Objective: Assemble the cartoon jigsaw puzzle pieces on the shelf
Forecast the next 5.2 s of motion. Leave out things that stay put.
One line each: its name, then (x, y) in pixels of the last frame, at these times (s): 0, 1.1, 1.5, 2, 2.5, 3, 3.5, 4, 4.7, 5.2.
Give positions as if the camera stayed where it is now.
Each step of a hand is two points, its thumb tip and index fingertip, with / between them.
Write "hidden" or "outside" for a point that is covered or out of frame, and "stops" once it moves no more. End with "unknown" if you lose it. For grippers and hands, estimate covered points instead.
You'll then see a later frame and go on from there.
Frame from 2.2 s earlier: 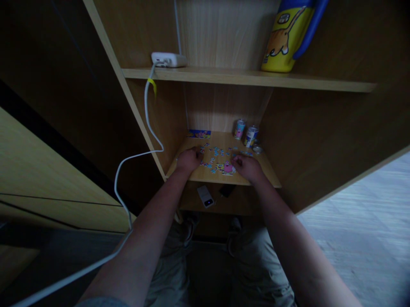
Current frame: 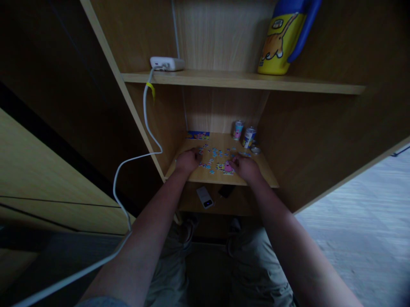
right hand: (230, 162)/(233, 164) (232, 161)/(233, 163) (229, 162)/(234, 163) (231, 162)/(234, 163) (232, 163)/(229, 165) (230, 162)/(232, 162) (235, 161)/(231, 163) (235, 164)/(229, 165) (236, 164)/(231, 162) (241, 162)/(234, 154)

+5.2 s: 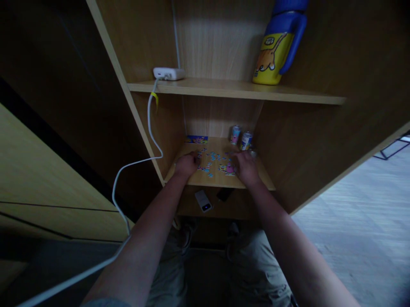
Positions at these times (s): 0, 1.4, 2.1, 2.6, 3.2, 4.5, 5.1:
left hand: (200, 160)/(195, 158) (235, 171)/(232, 168) (231, 168)/(228, 166) stops

